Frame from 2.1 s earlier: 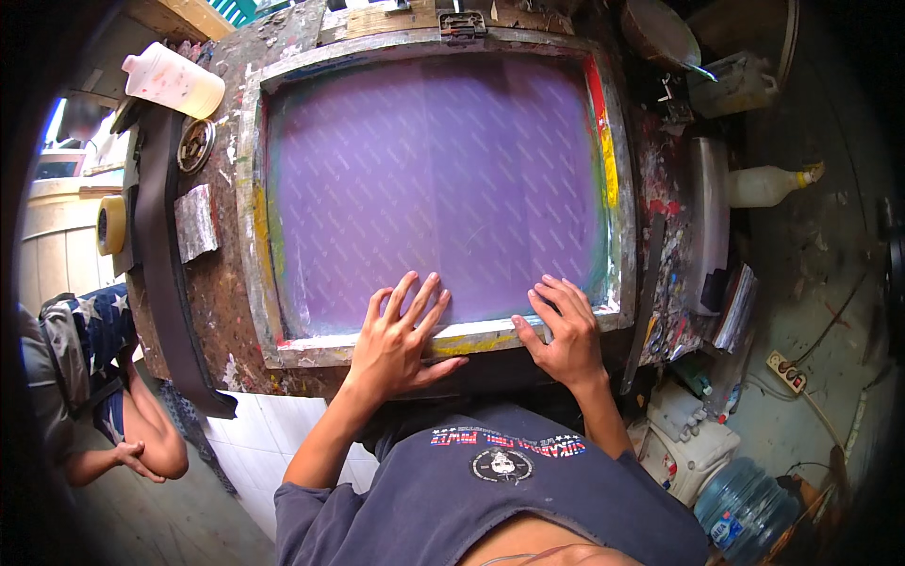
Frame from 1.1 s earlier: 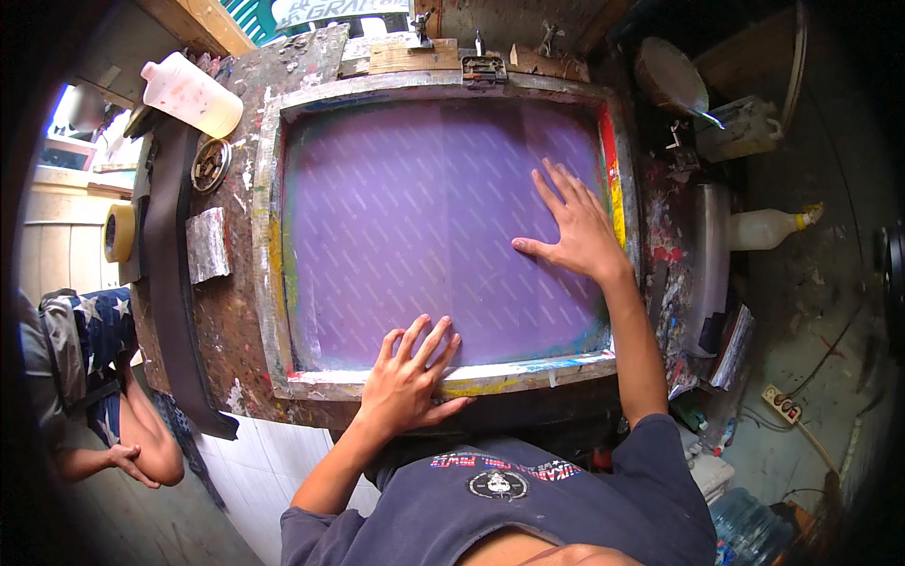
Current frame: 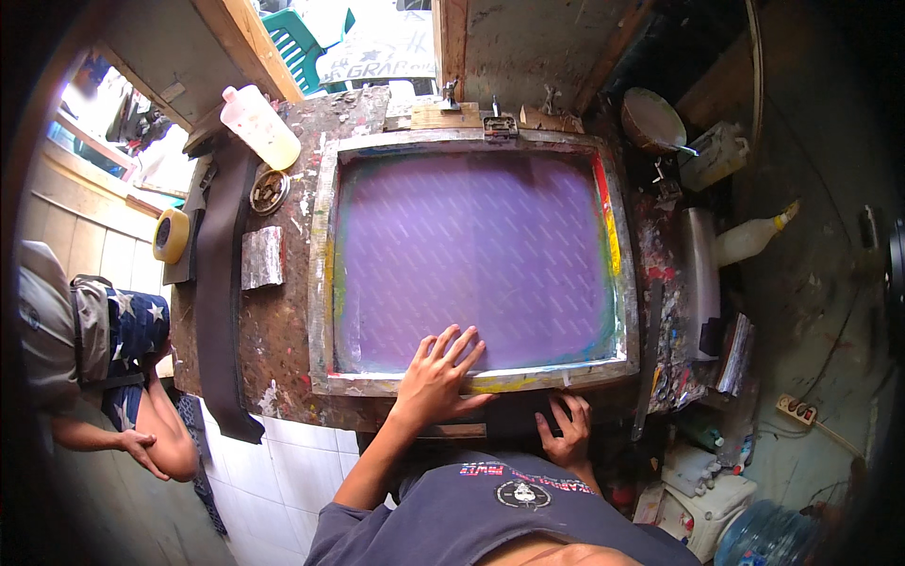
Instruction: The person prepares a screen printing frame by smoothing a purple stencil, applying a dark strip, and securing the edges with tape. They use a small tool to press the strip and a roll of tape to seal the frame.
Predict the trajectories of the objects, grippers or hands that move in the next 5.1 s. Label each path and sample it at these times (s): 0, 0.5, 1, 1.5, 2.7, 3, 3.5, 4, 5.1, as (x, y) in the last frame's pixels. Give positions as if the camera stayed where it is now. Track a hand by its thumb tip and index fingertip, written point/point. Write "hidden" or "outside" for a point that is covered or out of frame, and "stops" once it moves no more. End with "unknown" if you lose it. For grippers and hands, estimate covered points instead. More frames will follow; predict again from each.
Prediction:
dark metal ruler: (651, 354) (651, 354) (651, 354) (650, 348) (501, 230) (497, 221) (500, 223) (501, 215) (506, 225)
left hand: (491, 394)/(479, 342) (490, 394)/(478, 342) (489, 392)/(477, 341) (502, 396)/(490, 349) (509, 402)/(481, 359) (487, 391)/(479, 364) (481, 402)/(482, 370) (479, 408)/(483, 375) (506, 400)/(481, 358)
right hand: (537, 417)/(550, 400) (535, 415)/(548, 398) (537, 414)/(548, 399) (637, 399)/(651, 398) (497, 305)/(505, 272) (492, 302)/(502, 268) (500, 302)/(508, 268) (503, 289)/(511, 251) (507, 286)/(515, 258)

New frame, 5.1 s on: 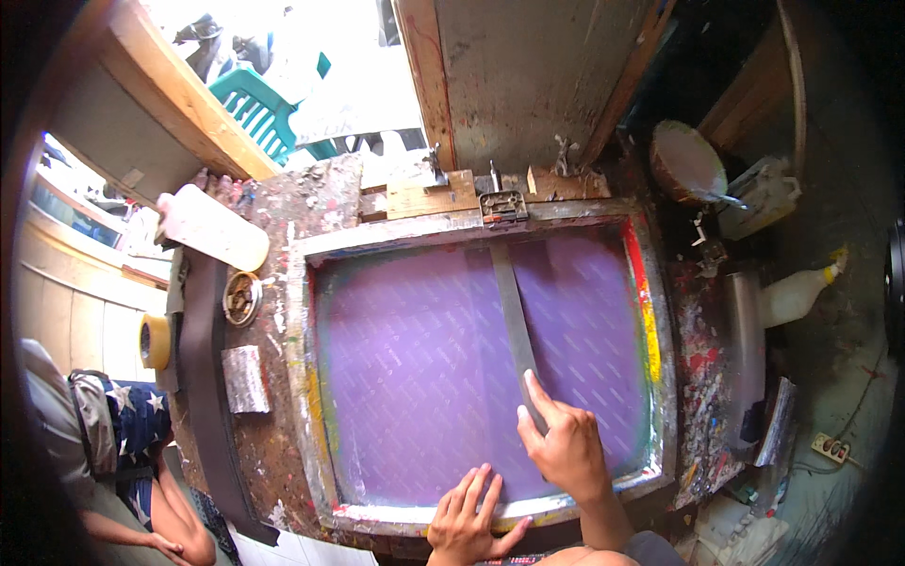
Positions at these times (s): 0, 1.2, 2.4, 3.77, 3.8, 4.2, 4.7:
dark metal ruler: (519, 334) (702, 390) stops
left hand: (527, 515)/(498, 477) (498, 535)/(508, 507) (494, 537)/(504, 512) (491, 543)/(508, 516) (491, 544)/(508, 518) (528, 518)/(518, 471) (530, 506)/(511, 457)
right hand: (524, 410)/(533, 371) (569, 515)/(568, 500) (568, 518)/(565, 506) (568, 515)/(567, 501) (567, 515)/(567, 501) (577, 523)/(577, 510) (565, 462)/(573, 447)

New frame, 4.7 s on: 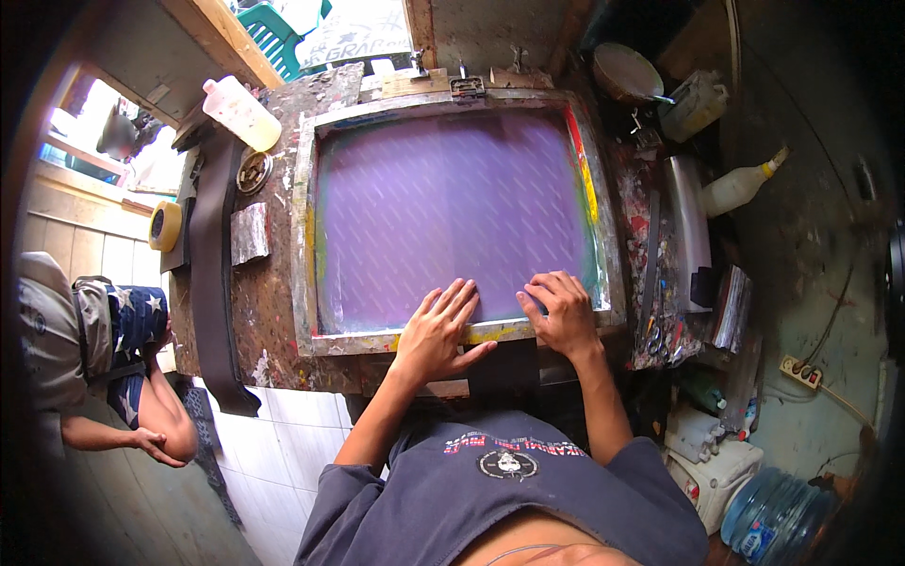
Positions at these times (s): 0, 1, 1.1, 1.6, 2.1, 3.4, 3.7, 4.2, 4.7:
left hand: (492, 343)/(474, 294) (445, 294)/(423, 251) (450, 265)/(432, 220) (441, 188)/(434, 154) (440, 196)/(431, 159) unknown
right hand: (522, 297)/(530, 289) (484, 251)/(493, 207) (466, 231)/(474, 185) (458, 168)/(458, 136) (457, 175)/(455, 139) unknown

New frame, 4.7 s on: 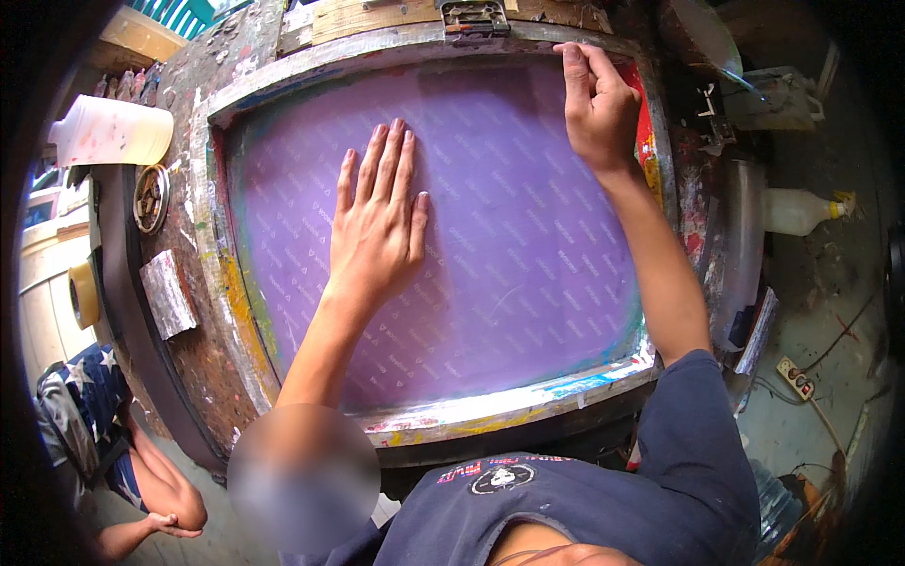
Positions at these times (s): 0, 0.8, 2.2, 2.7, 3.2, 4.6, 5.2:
wooden screen printing frame with purple mesh: (436, 229) (436, 229) (457, 263) hidden hidden hidden hidden
small blue-handled spoon: (744, 85) (744, 85) (744, 85) (744, 85) (744, 85) hidden (697, 56)
left hand: (420, 196)/(407, 134) (419, 168)/(399, 112) (430, 418)/(427, 413) (391, 371)/(353, 352) stops
right hand: (569, 50)/(562, 49) (585, 232)/(589, 221) (629, 389)/(669, 354) unknown

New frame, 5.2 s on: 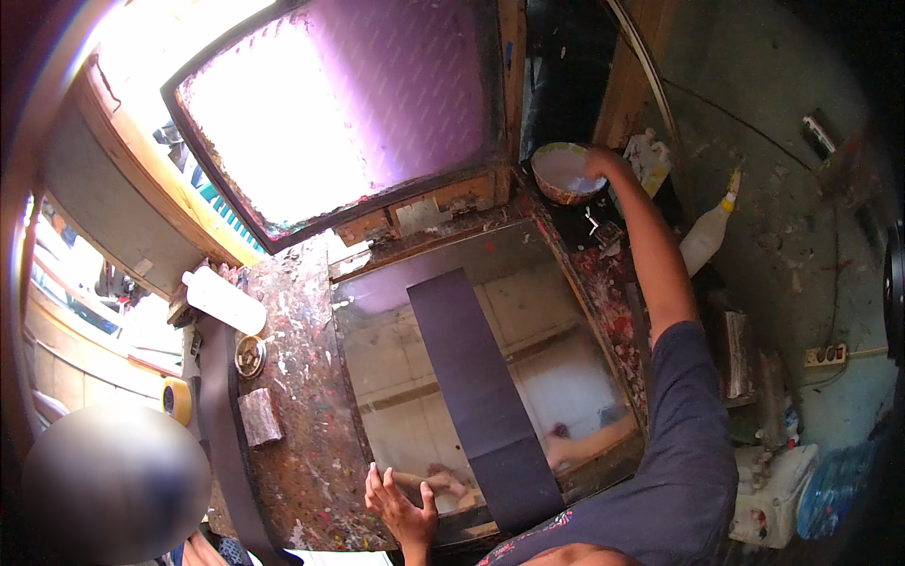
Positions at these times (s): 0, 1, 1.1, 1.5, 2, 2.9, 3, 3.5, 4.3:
right hand: (588, 170)/(589, 163) (571, 175)/(572, 168) (577, 169)/(580, 160) (578, 162)/(583, 156) (571, 167)/(574, 159) (571, 165)/(578, 153) (577, 168)/(582, 160) (583, 165)/(590, 161) (567, 190)/(568, 187)

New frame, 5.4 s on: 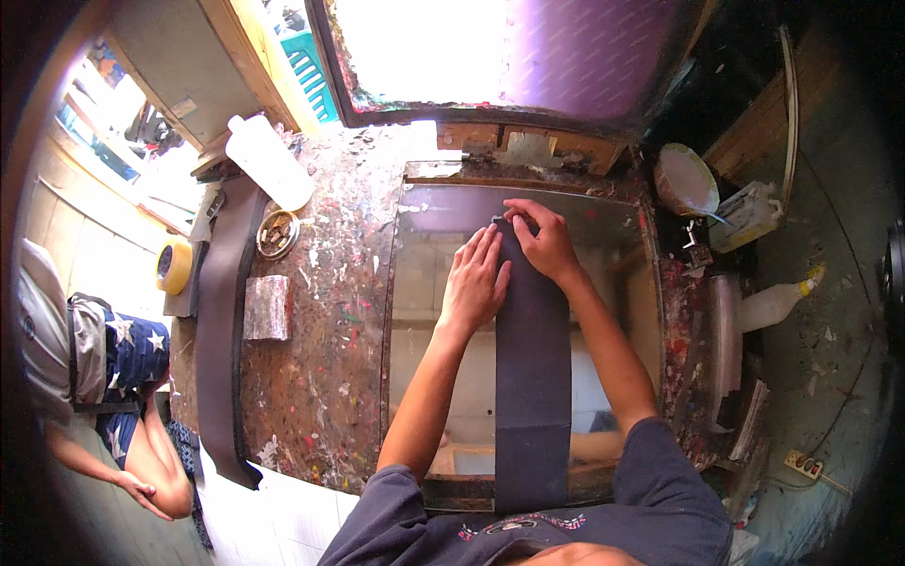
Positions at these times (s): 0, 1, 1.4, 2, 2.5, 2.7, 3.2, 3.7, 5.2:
right hand: (517, 218)/(509, 202) (511, 226)/(502, 213) (507, 228)/(497, 218) (505, 226)/(497, 219) (509, 223)/(499, 216) (511, 223)/(501, 215) (511, 224)/(499, 216) (552, 203)/(548, 193) (618, 176)/(613, 164)

